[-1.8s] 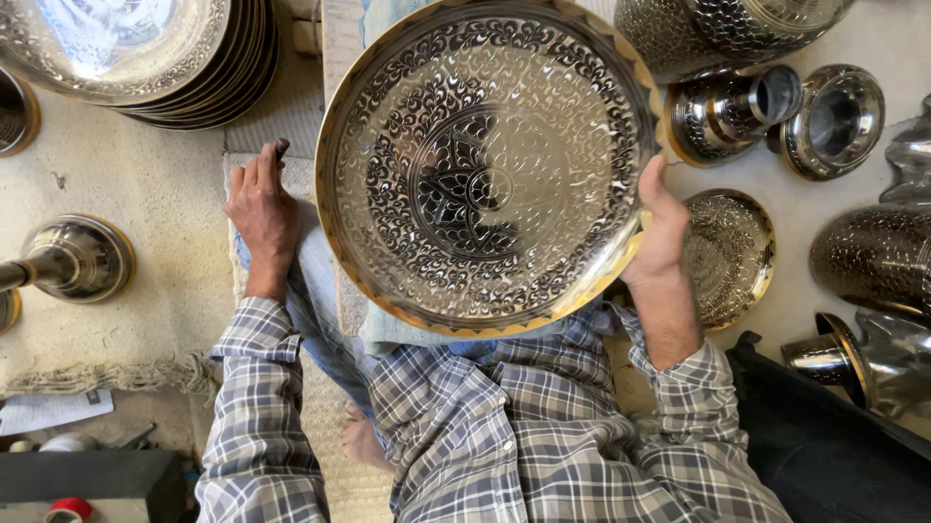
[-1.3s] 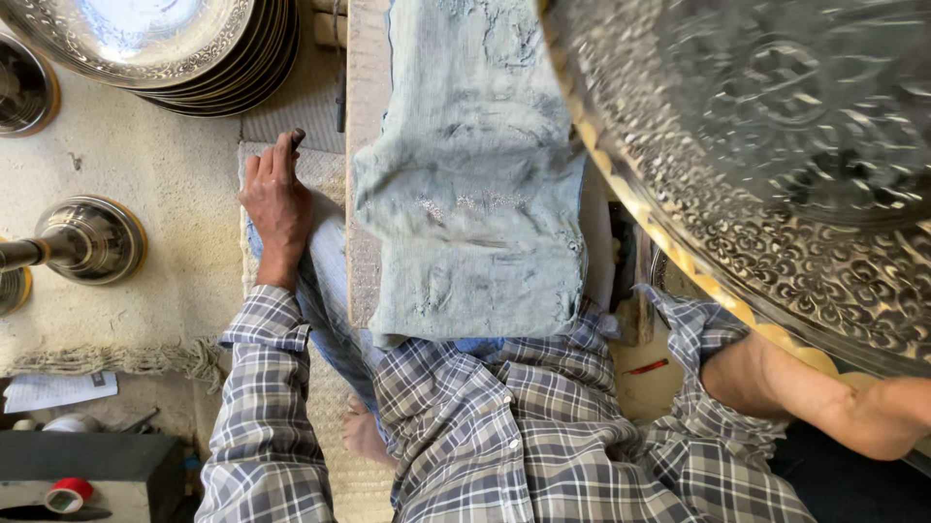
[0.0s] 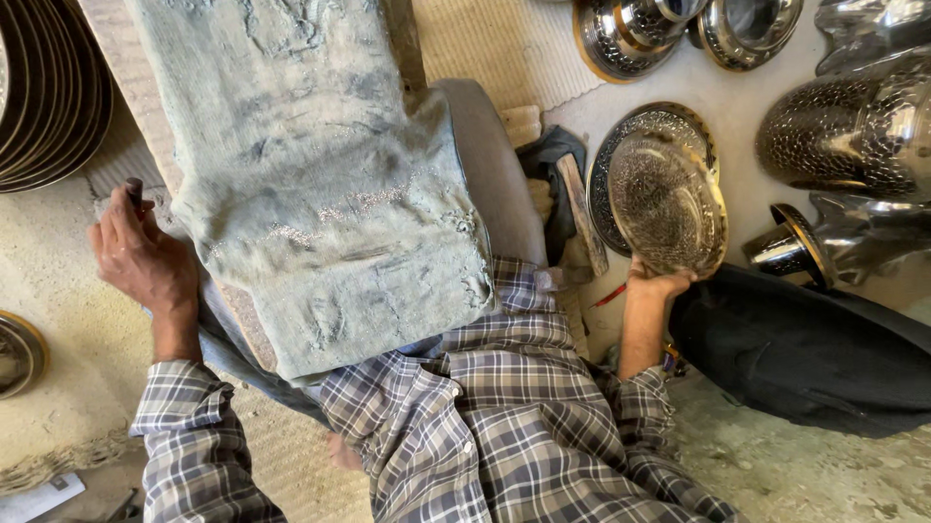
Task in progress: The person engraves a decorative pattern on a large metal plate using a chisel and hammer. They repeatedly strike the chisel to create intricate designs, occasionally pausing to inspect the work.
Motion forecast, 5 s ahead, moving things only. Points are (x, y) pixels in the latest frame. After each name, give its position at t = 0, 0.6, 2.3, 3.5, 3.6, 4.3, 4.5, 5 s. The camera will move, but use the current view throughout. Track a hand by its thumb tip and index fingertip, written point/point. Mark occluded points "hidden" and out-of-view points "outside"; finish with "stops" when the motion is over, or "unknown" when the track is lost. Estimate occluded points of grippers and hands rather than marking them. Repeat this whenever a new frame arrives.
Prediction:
engraved metal plate with floral centre: (666, 200) (655, 182) stops
engraved metal plate with star centre: outside outside outside (254, 181) (265, 194) (296, 186) (307, 193) (439, 223)
red engraving chisel with dark handle: (134, 193) (7, 237) outside (107, 376) (94, 365) (156, 384) (181, 391) (274, 419)
dark blue-grey wiping cloth: (553, 163) (553, 163) (553, 163) (553, 163) (553, 163) (545, 168) (599, 145) (568, 69)
left hand: (124, 181)/(116, 138) outside outside (174, 343)/(131, 310) (184, 335)/(105, 286) (145, 318)/(186, 298) (146, 352)/(167, 279) (356, 510)/(325, 219)
right hand: (720, 238)/(689, 206) (671, 195)/(634, 210) unknown

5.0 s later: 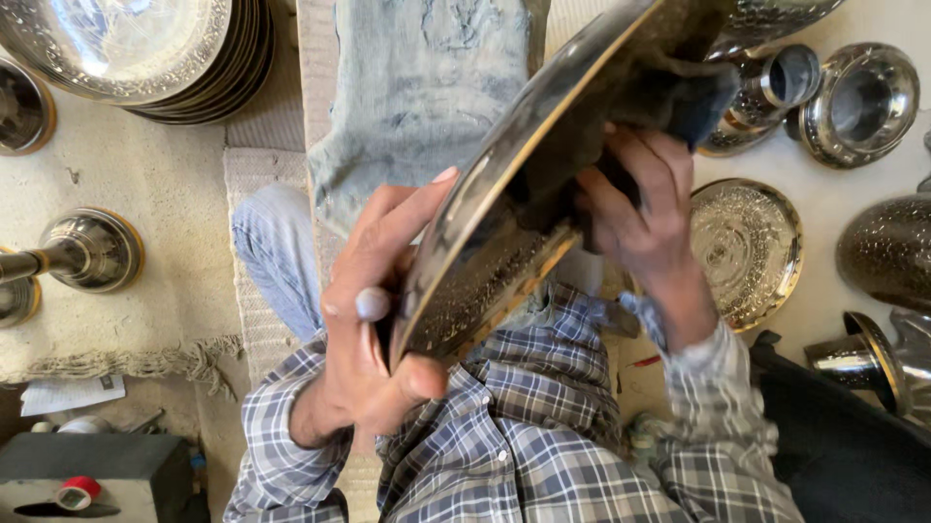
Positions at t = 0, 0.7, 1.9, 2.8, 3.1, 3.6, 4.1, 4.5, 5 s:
engraved metal plate with star centre: (538, 196) (466, 167) (451, 151) (450, 157) (456, 159) stops
red engraving chisel with dark handle: (374, 307) (301, 263) (265, 240) (569, 238) (570, 231) (565, 234) stops
dark blue-grey wiping cloth: (669, 113) (598, 82) (668, 180) stops
left hand: (436, 378)/(444, 172) (319, 320)/(344, 214) (281, 229)/(256, 176) (314, 226)/(281, 193) (310, 217)/(281, 183) stops
right hand: (576, 190)/(594, 172) (601, 34)/(607, 56) (641, 287)/(642, 275) (531, 220)/(545, 211) (527, 221)/(530, 215) (522, 223)/(526, 220) (521, 223)/(528, 220) (518, 222)/(526, 223) (518, 224)/(526, 228)

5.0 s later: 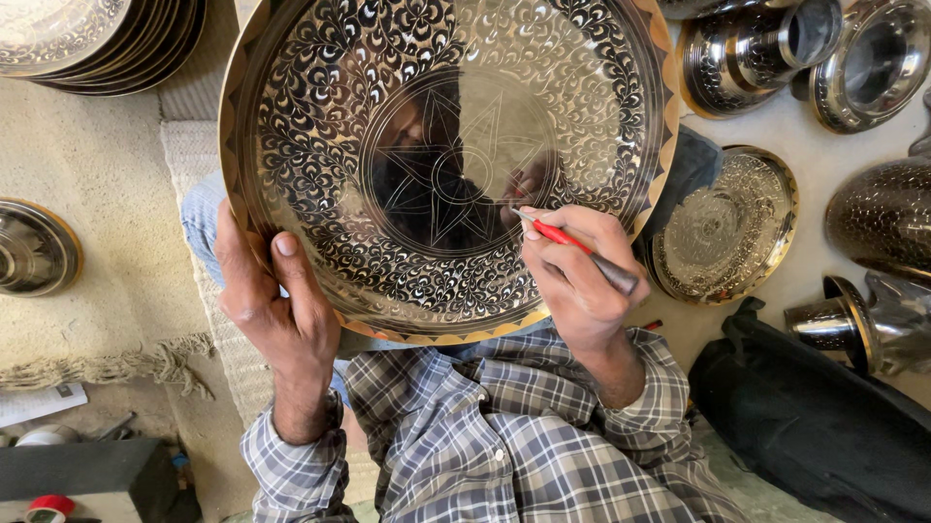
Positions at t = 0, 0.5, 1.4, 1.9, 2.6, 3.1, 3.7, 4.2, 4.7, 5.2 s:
red engraving chisel with dark handle: (579, 248) (578, 257) (528, 250) (524, 243) (524, 246) (529, 252) (556, 258) (552, 291) (569, 273) (569, 256)
left hand: (276, 232)/(237, 193) (277, 229)/(238, 192) (279, 227)/(238, 190) (284, 229)/(239, 193) (284, 230)/(240, 194) (282, 231)/(239, 195) (282, 268)/(256, 231) (238, 239)/(253, 251) (259, 343)/(256, 335) (277, 358)/(293, 353)
right hand: (524, 229)/(535, 237) (523, 233)/(539, 251) (473, 255)/(499, 262) (470, 251)/(493, 255) (471, 259)/(491, 258) (478, 268)/(495, 267) (499, 274)/(514, 271) (489, 276)/(505, 284) (515, 250)/(522, 261) (517, 234)/(525, 242)

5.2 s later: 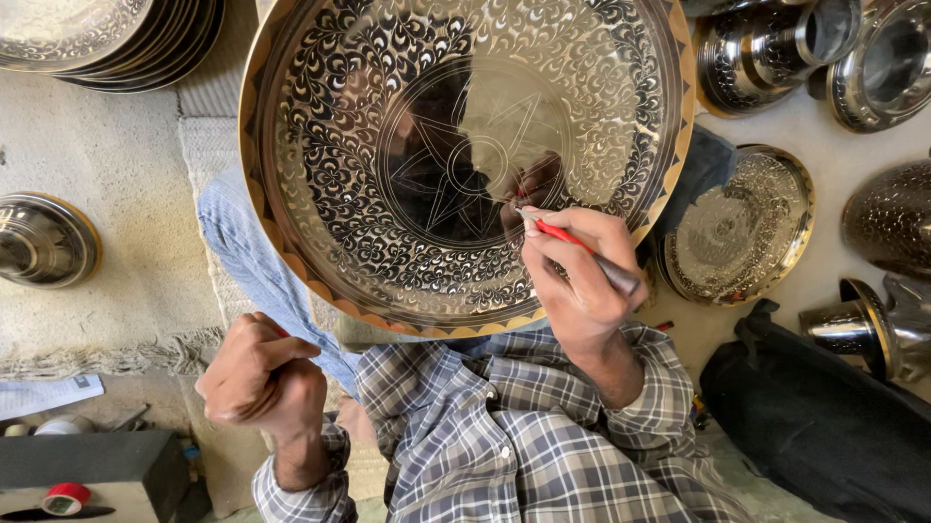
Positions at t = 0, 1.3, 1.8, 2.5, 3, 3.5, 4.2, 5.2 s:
engraved metal plate with star centre: (468, 145) (470, 142) (468, 142) (471, 142) (474, 144) (473, 142) (473, 143) (486, 139)
red engraving chisel with dark handle: (582, 248) (583, 250) (578, 256) (571, 267) (517, 241) (518, 238) (523, 253) (578, 268)
left hand: (290, 348)/(306, 343) (297, 257)/(282, 222) (296, 256)/(281, 220) (298, 255)/(282, 217) (298, 253)/(278, 214) (299, 254)/(278, 214) (299, 256)/(281, 215) (293, 266)/(306, 280)
right hand: (529, 226)/(538, 234) (526, 225)/(540, 237) (523, 236)/(536, 244) (513, 244)/(527, 254) (462, 239)/(479, 244) (459, 234)/(476, 241) (469, 256)/(490, 259) (516, 253)/(529, 260)

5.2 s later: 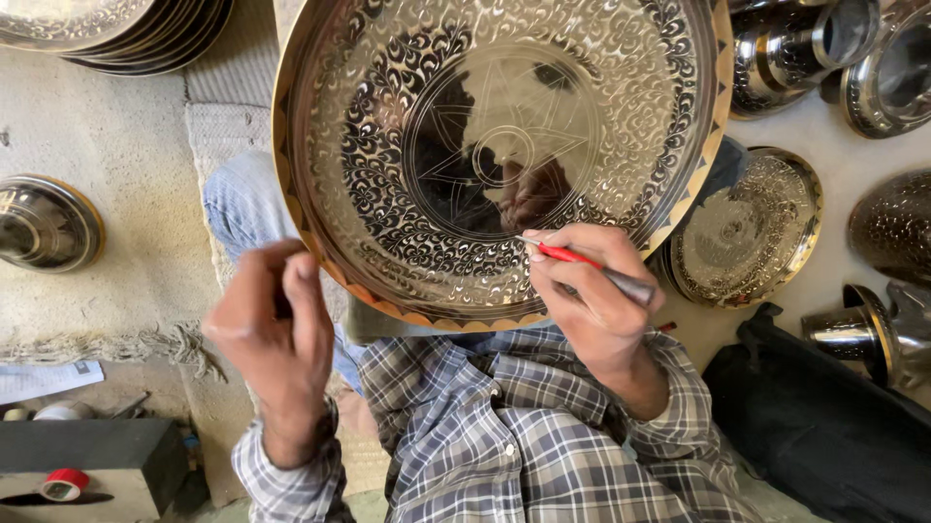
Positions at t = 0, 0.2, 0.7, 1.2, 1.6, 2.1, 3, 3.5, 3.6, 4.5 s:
engraved metal plate with star centre: (502, 134) (497, 137) (488, 139) (483, 138) (483, 139) (487, 140) (494, 137) stops
red engraving chisel with dark handle: (591, 267) (588, 268) (594, 245) (590, 244) (588, 253) (586, 262) (531, 232) (535, 230) (535, 230) (541, 247)
left hand: (302, 257)/(314, 272) (300, 242)/(315, 268) (325, 270)/(329, 307) (321, 267)/(330, 306) (321, 266)/(332, 305) (324, 265)/(335, 305) (325, 262)/(331, 306) (330, 262)/(335, 303) (331, 261)/(334, 305) (321, 254)/(329, 289)
right hand: (528, 251)/(541, 257) (530, 244)/(543, 253) (538, 224)/(553, 232) (533, 222)/(549, 232) (532, 227)/(547, 239) (526, 241)/(541, 252) (472, 227)/(490, 234) (476, 227)/(491, 231) (474, 226)/(490, 231) (487, 253)/(512, 257)

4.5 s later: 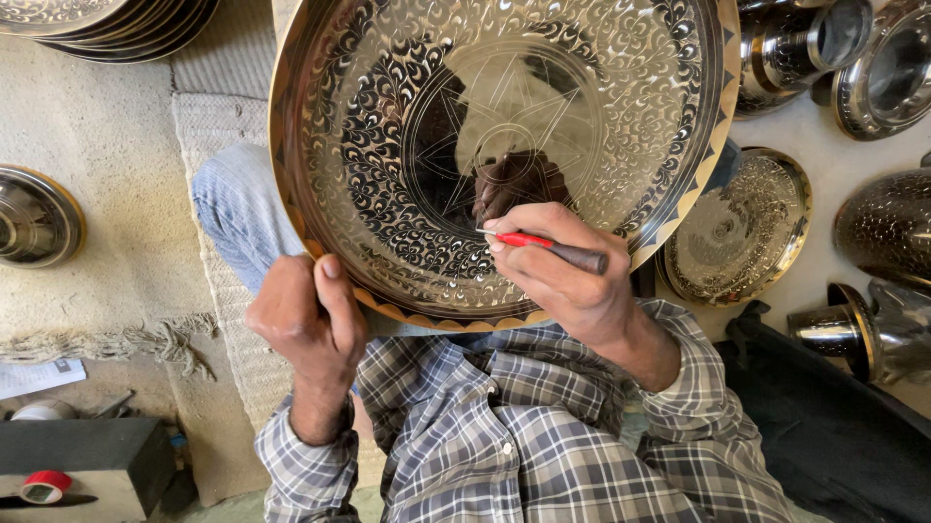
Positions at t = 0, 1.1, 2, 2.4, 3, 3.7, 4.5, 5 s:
engraved metal plate with star centre: (503, 135) (492, 135) (474, 140) (474, 141) (475, 139) (480, 138) (490, 136) (491, 137)
red engraving chisel with dark handle: (547, 247) (587, 271) (580, 250) (579, 251) (570, 266) (553, 253) (519, 236) (520, 239)
left hand: (320, 252)/(327, 287) (293, 239)/(307, 279) (303, 261)/(319, 299) (304, 263)/(322, 307) (305, 262)/(322, 299) (308, 261)/(321, 302) (319, 260)/(323, 307) (318, 260)/(322, 305)
right hand: (492, 252)/(517, 256) (522, 256)/(537, 260) (524, 226)/(538, 238) (520, 224)/(537, 236) (506, 242)/(523, 253) (491, 243)/(506, 243) (458, 230)/(477, 236) (461, 236)/(478, 243)

